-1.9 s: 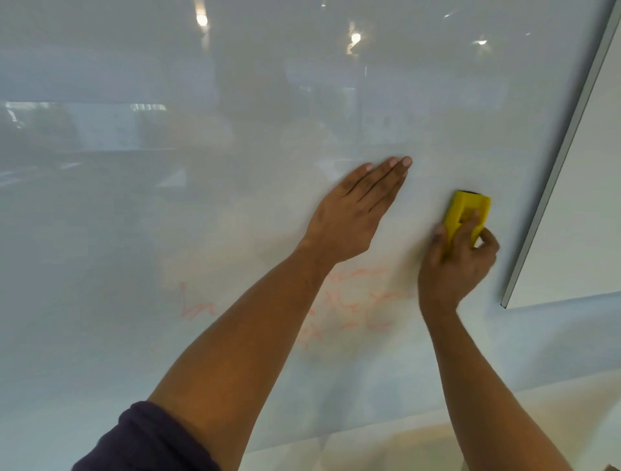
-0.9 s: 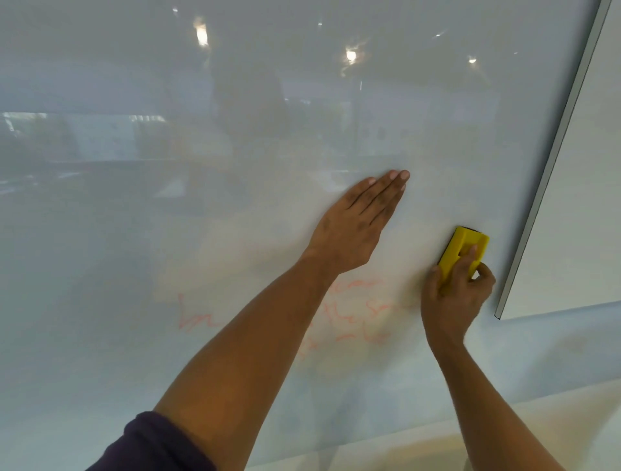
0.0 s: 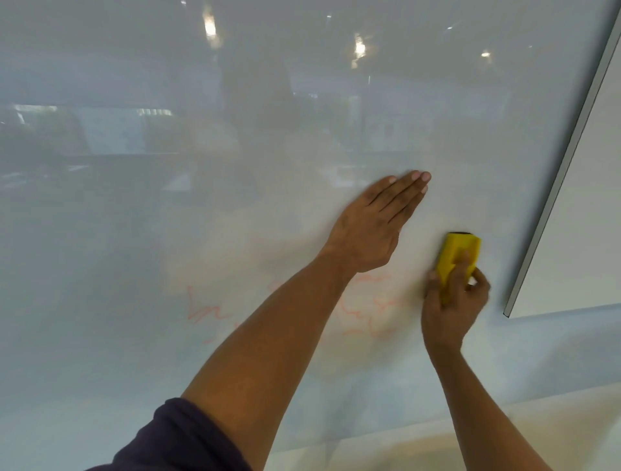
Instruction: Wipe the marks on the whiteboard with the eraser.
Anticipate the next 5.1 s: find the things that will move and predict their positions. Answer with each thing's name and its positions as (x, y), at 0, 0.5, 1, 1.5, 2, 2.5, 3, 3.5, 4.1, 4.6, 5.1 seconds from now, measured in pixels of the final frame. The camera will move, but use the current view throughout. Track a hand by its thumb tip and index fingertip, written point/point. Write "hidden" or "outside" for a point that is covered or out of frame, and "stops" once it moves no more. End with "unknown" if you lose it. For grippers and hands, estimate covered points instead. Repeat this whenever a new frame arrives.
yellow whiteboard eraser: (456, 264) (463, 278) (380, 289) (418, 286) (448, 297) (458, 307) (387, 281) (350, 290) (300, 316) (320, 280) (356, 313)
left hand: (395, 216)/(420, 179) (400, 218)/(422, 184) (385, 224)/(405, 192) (379, 229)/(401, 194) (414, 243)/(449, 218) (417, 240)/(448, 214) (385, 220)/(411, 188) (362, 218)/(392, 197) (347, 196)/(371, 164) (346, 198)/(368, 166) (346, 213)/(366, 178)
right hand: (434, 276)/(461, 256) (439, 287)/(469, 273) (371, 306)/(382, 279) (420, 300)/(443, 278) (431, 309)/(460, 297) (440, 304)/(472, 295) (378, 299)/(393, 273) (359, 305)/(366, 276) (330, 320)/(309, 294) (328, 299)/(315, 272) (347, 334)/(349, 310)

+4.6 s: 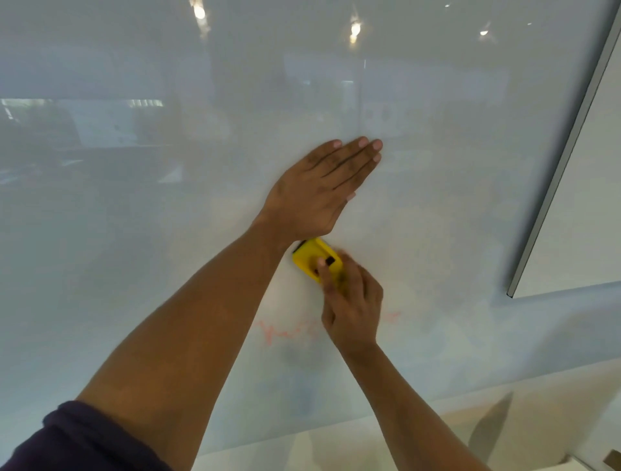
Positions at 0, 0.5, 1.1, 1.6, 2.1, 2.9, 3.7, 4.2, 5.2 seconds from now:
yellow whiteboard eraser: (323, 265) (360, 297) (439, 304) (469, 287) (399, 282) (316, 276) (213, 317) (220, 289) (237, 346)
left hand: (348, 180)/(371, 146) (349, 196)/(369, 159) (349, 197)/(370, 161) (348, 198)/(368, 163) (340, 201)/(362, 170) (306, 208)/(333, 183) (200, 207)/(205, 162) (158, 222)/(149, 176) (166, 257)/(144, 220)
right hand: (332, 284)/(318, 257) (351, 319)/(353, 294) (419, 316)/(442, 298) (452, 289)/(480, 275) (370, 294)/(387, 272) (310, 292)/(305, 268) (245, 311)/(205, 297) (244, 297)/(203, 286) (257, 342)/(219, 341)

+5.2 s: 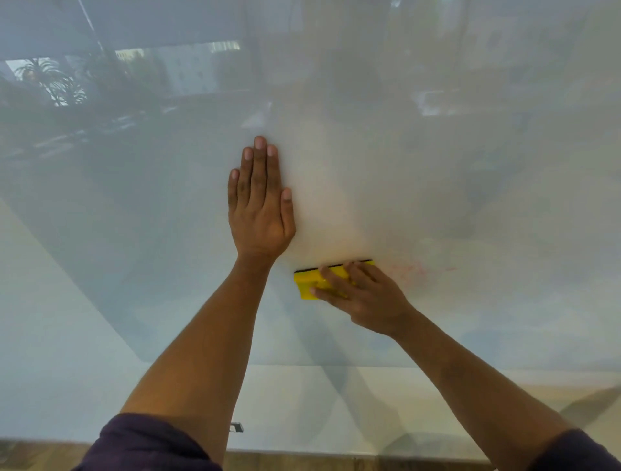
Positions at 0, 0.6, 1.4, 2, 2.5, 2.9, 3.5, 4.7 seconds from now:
yellow whiteboard eraser: (333, 280) (346, 185) (372, 267) (439, 237) (491, 257) (519, 279) (518, 235) (539, 236)
left hand: (277, 187)/(259, 148) (279, 207)/(259, 159) (319, 222)/(293, 181) (338, 237)/(330, 204) (355, 243)/(376, 210) (369, 241)/(399, 213) (378, 241)/(397, 215) (424, 207)/(462, 170)
right hand: (352, 279)/(317, 274) (368, 205)/(339, 174) (397, 278)/(362, 263) (432, 251)/(440, 224) (460, 273)/(475, 246) (489, 287)/(521, 271) (489, 248)/(531, 225) (488, 252)/(506, 226)

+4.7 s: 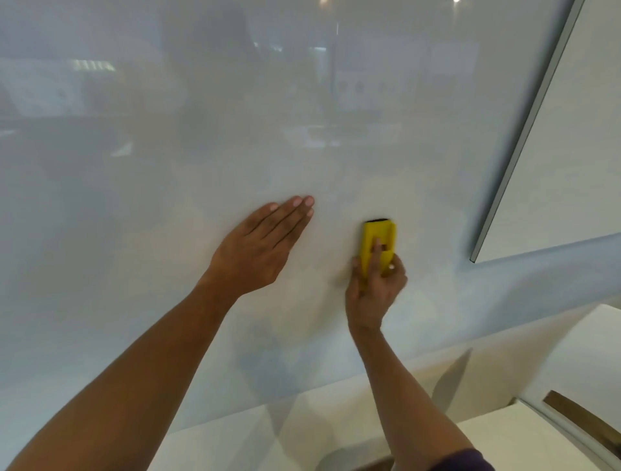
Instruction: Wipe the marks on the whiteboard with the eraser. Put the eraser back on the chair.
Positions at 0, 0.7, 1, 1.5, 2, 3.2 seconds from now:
yellow whiteboard eraser: (377, 251) (402, 264) (364, 320) (356, 363) (413, 392) outside
left hand: (283, 236)/(306, 202) (288, 258)/(307, 222) (338, 335)/(343, 293) (329, 354)/(341, 335) (376, 402)/(397, 370) outside
right hand: (346, 269)/(354, 245) (391, 277)/(406, 253) (362, 335)/(375, 301) (365, 382)/(373, 342) (430, 416)/(442, 388) outside

